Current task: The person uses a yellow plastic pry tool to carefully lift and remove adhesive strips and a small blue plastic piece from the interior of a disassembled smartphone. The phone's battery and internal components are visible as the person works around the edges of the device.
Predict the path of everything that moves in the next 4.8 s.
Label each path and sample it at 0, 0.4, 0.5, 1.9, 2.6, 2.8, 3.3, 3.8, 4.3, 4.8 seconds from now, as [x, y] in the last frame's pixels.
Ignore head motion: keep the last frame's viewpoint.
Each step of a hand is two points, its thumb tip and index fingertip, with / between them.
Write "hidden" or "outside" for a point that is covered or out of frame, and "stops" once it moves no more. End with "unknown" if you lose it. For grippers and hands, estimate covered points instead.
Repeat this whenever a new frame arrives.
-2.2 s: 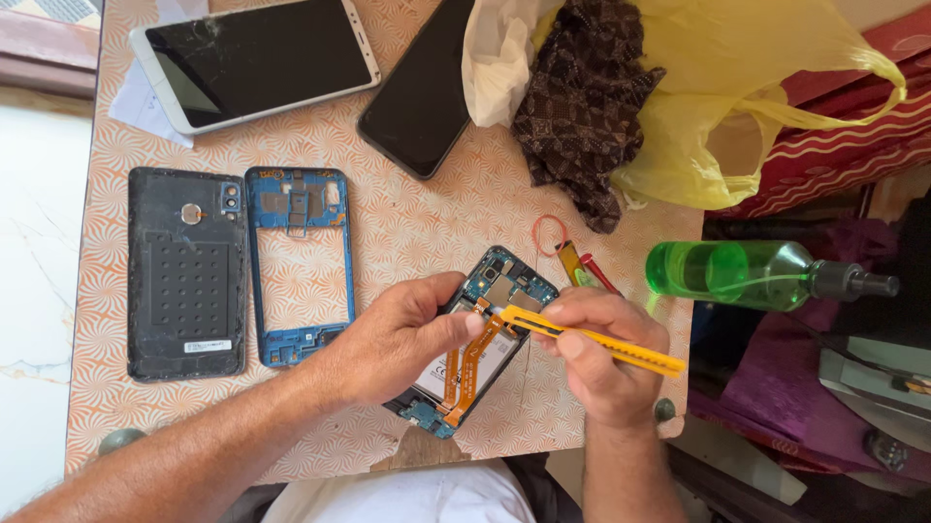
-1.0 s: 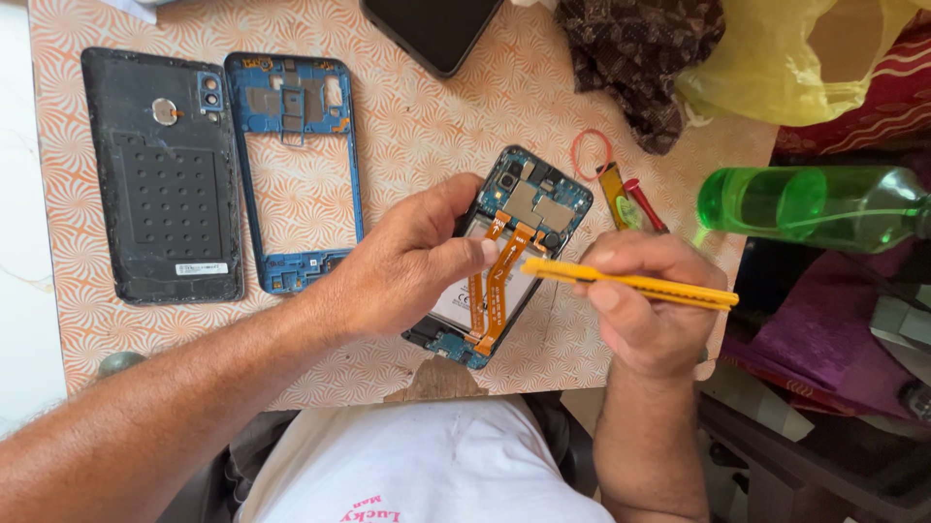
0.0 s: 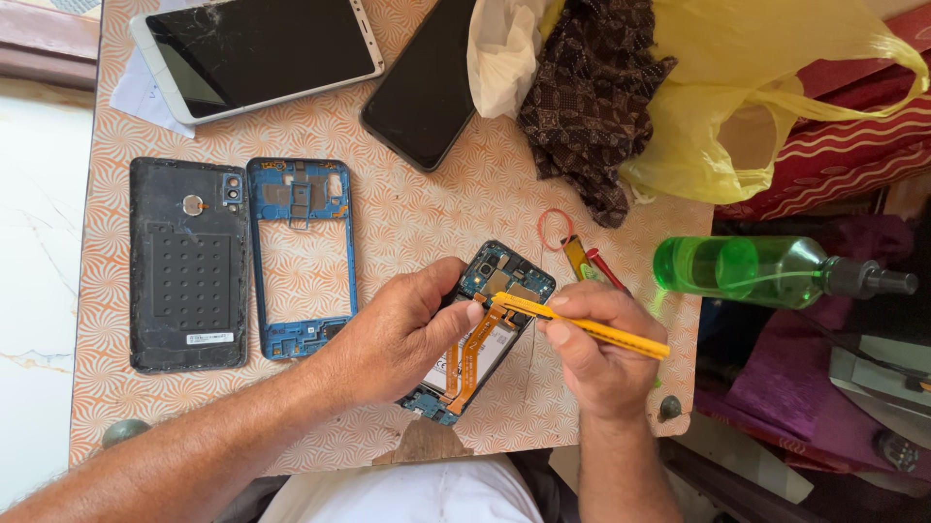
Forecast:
yellow utility knife (pry tool): [580, 324] [581, 309] [580, 308] [582, 309] [573, 296] [574, 295] [610, 350] [537, 444] [535, 449] [540, 443]
opened smartphone with exposed battery: [474, 334] [473, 333] [473, 334] [476, 331] [473, 334] [472, 331] [478, 316] [460, 280] stops
orange flex ribbon cable: [471, 353] [472, 352] [472, 353] [473, 350] [474, 351] [475, 350] [477, 337] [468, 302] stops
left hand: [479, 307]/[465, 315] [480, 309]/[460, 315] [482, 308]/[458, 315] [482, 309]/[460, 314] [483, 312]/[461, 313] [481, 311]/[460, 314] [457, 335]/[483, 273] [457, 313]/[459, 223] [456, 310]/[461, 224] [457, 304]/[462, 218]
right hand: [557, 327]/[562, 310] [568, 310]/[566, 293] [569, 308]/[566, 292] [570, 308]/[566, 294] [570, 294]/[563, 288] [569, 292]/[562, 286] [596, 350]/[597, 333] [508, 438]/[512, 431] [506, 435]/[512, 423] [511, 433]/[523, 419]

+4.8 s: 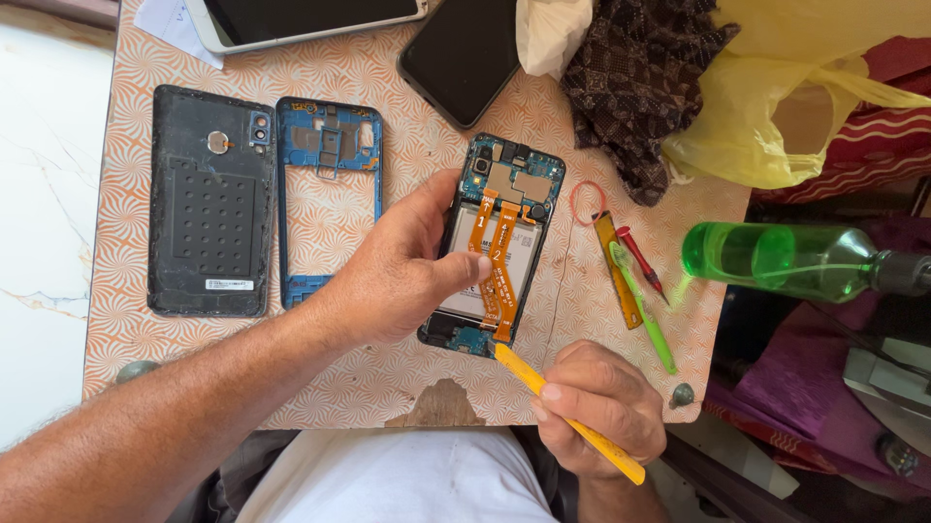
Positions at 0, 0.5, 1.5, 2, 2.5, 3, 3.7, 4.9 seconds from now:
yellow utility knife (pry tool): [569, 414] [574, 407] [614, 297] [613, 296] [612, 279] [607, 270] [606, 266] [611, 276]
opened smartphone with exposed battery: [492, 247] [493, 248] [490, 272] [491, 278] [490, 283] [490, 283] [489, 281] [496, 286]
orange flex ribbon cable: [499, 270] [500, 273] [486, 294] [486, 303] [481, 313] [483, 311] [481, 309] [487, 314]
left hand: [488, 268]/[498, 179] [489, 269]/[498, 184] [501, 280]/[499, 237] [496, 288]/[488, 253] [506, 275]/[481, 268] [504, 275]/[479, 264] [505, 273]/[475, 270] [503, 285]/[483, 266]
right hand: [537, 403]/[552, 389] [541, 395]/[559, 381] [597, 297]/[605, 276] [591, 297]/[600, 277] [604, 280]/[601, 264] [604, 268]/[599, 259] [600, 266]/[596, 260] [605, 273]/[601, 265]

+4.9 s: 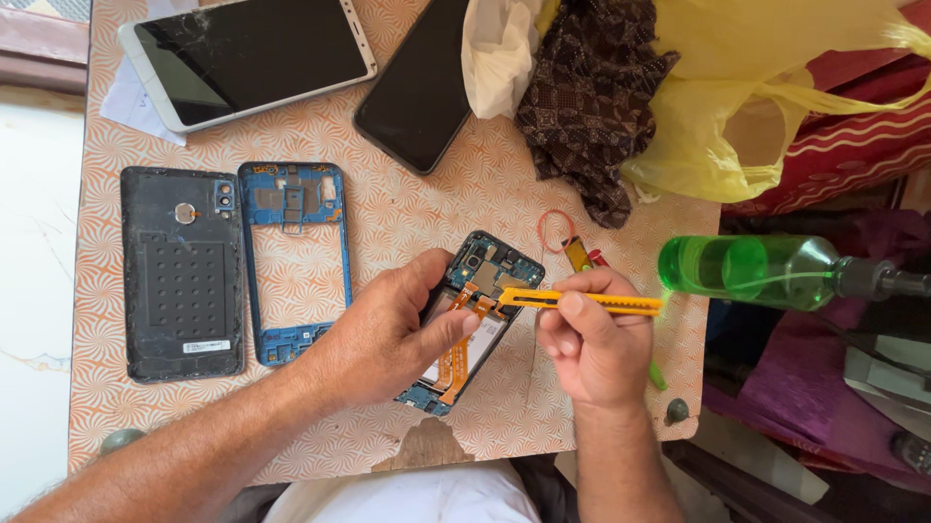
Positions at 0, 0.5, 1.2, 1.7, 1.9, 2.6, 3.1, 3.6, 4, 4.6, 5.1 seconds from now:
yellow utility knife (pry tool): [580, 302] [603, 325] [525, 460] [508, 460] [498, 460] [495, 459] [491, 454] [486, 457] [489, 457] [563, 367] [581, 338]
opened smartphone with exposed battery: [467, 323] [463, 309] [451, 296] [446, 295] [447, 294] [446, 293] [444, 291] [442, 291] [444, 292] [452, 295] [460, 313]
orange flex ribbon cable: [461, 350] [461, 336] [456, 320] [452, 320] [453, 319] [451, 319] [450, 317] [448, 317] [450, 319] [454, 326] [460, 337]
left hand: [473, 322]/[454, 304] [471, 304]/[464, 286] [461, 290]/[458, 259] [459, 288]/[453, 259] [458, 287]/[449, 261] [456, 289]/[447, 261] [454, 287]/[444, 254] [455, 286]/[444, 253] [454, 288]/[441, 258] [458, 304]/[460, 248] [445, 331]/[455, 241]
right hand: [575, 300]/[571, 291] [593, 326]/[595, 312] [493, 441]/[506, 437] [479, 439]/[489, 443] [475, 451]/[480, 450] [474, 459]/[474, 451] [468, 452]/[470, 445] [465, 464]/[466, 445] [467, 467]/[469, 449] [530, 371]/[545, 335] [513, 336]/[568, 310]

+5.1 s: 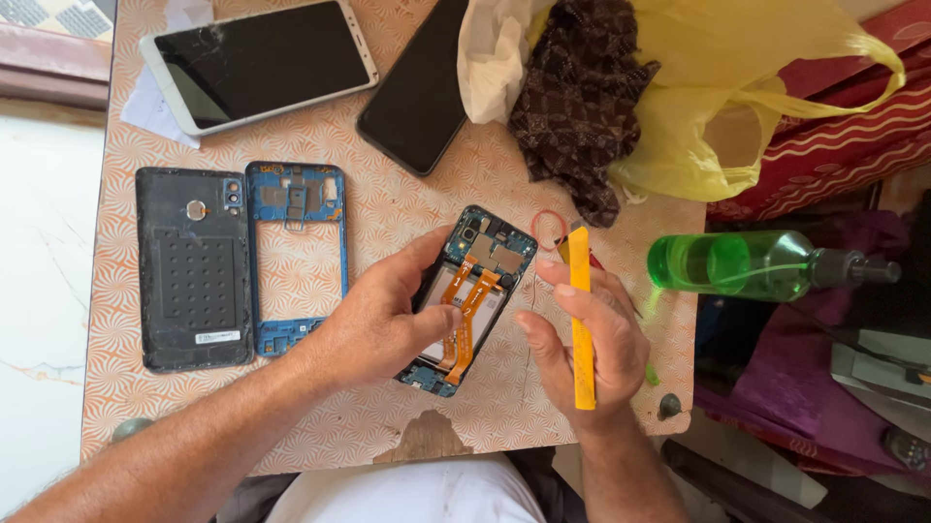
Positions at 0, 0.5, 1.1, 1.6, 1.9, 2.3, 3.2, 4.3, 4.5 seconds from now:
yellow utility knife (pry tool): [582, 318] [600, 241] [602, 206] [636, 337] [548, 407] [587, 399] [553, 441] [584, 442] [593, 431]
opened smartphone with exposed battery: [465, 301] [486, 287] [494, 261] [476, 241] [470, 237] [468, 244] [462, 261] [492, 256] [500, 263]
orange flex ribbon cable: [465, 324] [486, 312] [501, 282] [482, 265] [477, 261] [476, 263] [480, 276] [491, 284] [494, 292]
left hand: [452, 318]/[460, 232] [469, 331]/[483, 213] [482, 352]/[502, 287] [471, 326]/[487, 273] [468, 324]/[480, 269] [466, 322]/[476, 265] [394, 274]/[482, 281] [455, 314]/[483, 302] [458, 315]/[488, 309]
right hand: [517, 319]/[569, 291] [545, 254]/[586, 215] [544, 209]/[583, 177] [619, 342]/[632, 307] [525, 414]/[532, 390] [565, 395]/[595, 378] [542, 446]/[567, 429] [557, 431]/[585, 418] [566, 413]/[592, 398]

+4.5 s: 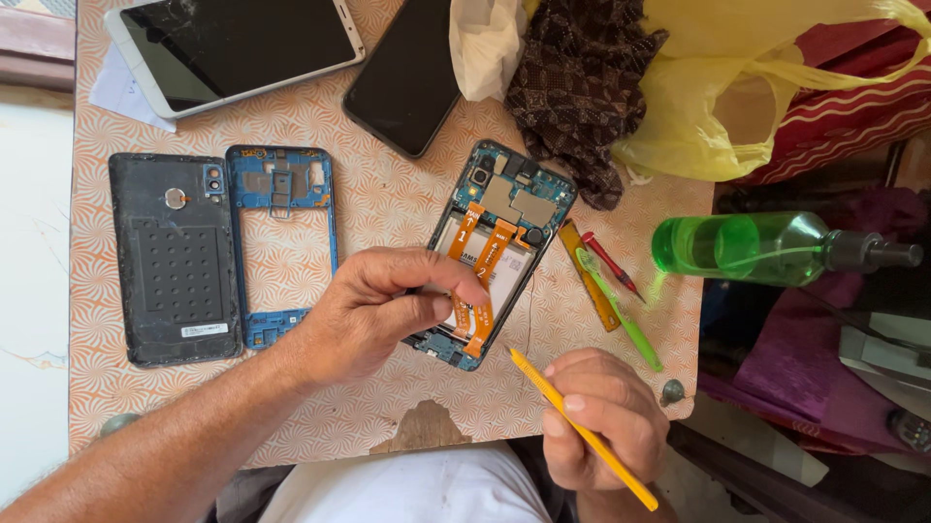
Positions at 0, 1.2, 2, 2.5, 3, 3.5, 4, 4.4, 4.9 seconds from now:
yellow utility knife (pry tool): [582, 429] [530, 437] [509, 419] [502, 414] [497, 409] [493, 408] [535, 428] [601, 291] [573, 284]
opened smartphone with exposed battery: [489, 256] [469, 239] [466, 236] [459, 234] [456, 233] [455, 236] [460, 237] [468, 248] [467, 239]
orange flex ribbon cable: [483, 286] [470, 266] [467, 263] [463, 258] [461, 256] [459, 259] [467, 260] [474, 271] [492, 252]
left hand: [446, 310]/[476, 304] [451, 326]/[465, 292] [449, 323]/[462, 289] [446, 317]/[460, 284] [445, 313]/[462, 278] [447, 312]/[462, 277] [448, 315]/[467, 274] [450, 322]/[465, 192] [449, 318]/[440, 174]
right hand: [555, 410]/[581, 395] [497, 411]/[518, 413] [490, 391]/[494, 398] [481, 387]/[484, 395] [476, 387]/[478, 392] [474, 397]/[476, 392] [506, 405]/[524, 403] [554, 292]/[546, 297] [497, 286]/[516, 259]

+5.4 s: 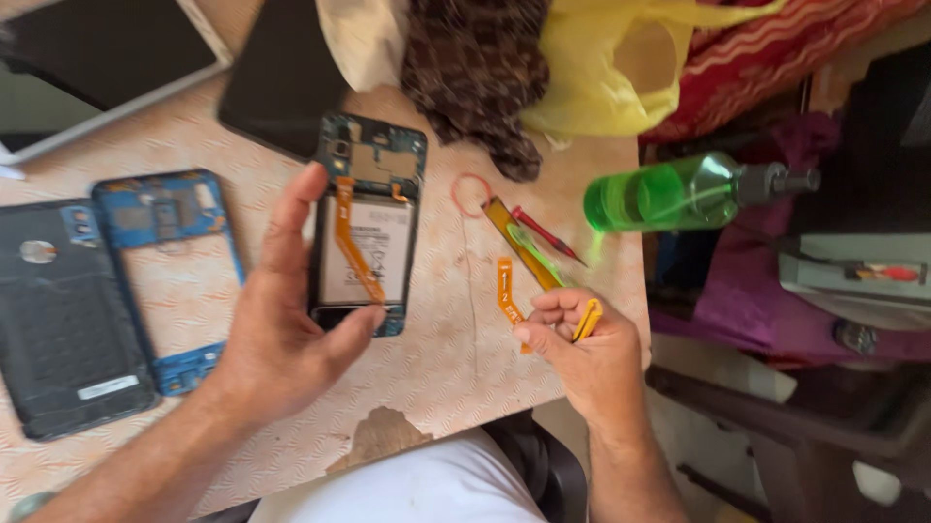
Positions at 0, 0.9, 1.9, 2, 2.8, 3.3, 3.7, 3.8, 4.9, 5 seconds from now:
yellow utility knife (pry tool): [586, 321] [527, 324] [516, 297] [449, 280] [480, 247] [496, 243] [432, 256] [434, 254] [492, 318] [476, 349]
opened smartphone with exposed battery: [367, 225] [388, 246] [385, 250] [389, 252] [379, 252] [386, 257] [386, 238] [379, 238] [367, 248] [369, 250]
orange flex ribbon cable: [509, 302] hidden hidden hidden [486, 389] [486, 389] hidden hidden hidden hidden
left hand: [372, 315]/[306, 168] [381, 335]/[330, 182] [366, 332]/[330, 184] [367, 339]/[332, 193] [367, 336]/[322, 192] [375, 337]/[331, 196] [372, 327]/[333, 192] [371, 324]/[323, 184] [356, 333]/[319, 181] [357, 333]/[322, 183]
right hand: [523, 331]/[537, 304] [462, 321]/[470, 298] [464, 292]/[460, 272] [395, 297]/[412, 252] [406, 289]/[436, 226] [420, 268]/[434, 217] [381, 285]/[386, 237] [383, 283]/[386, 235] [428, 318]/[426, 298] [418, 351]/[410, 311]

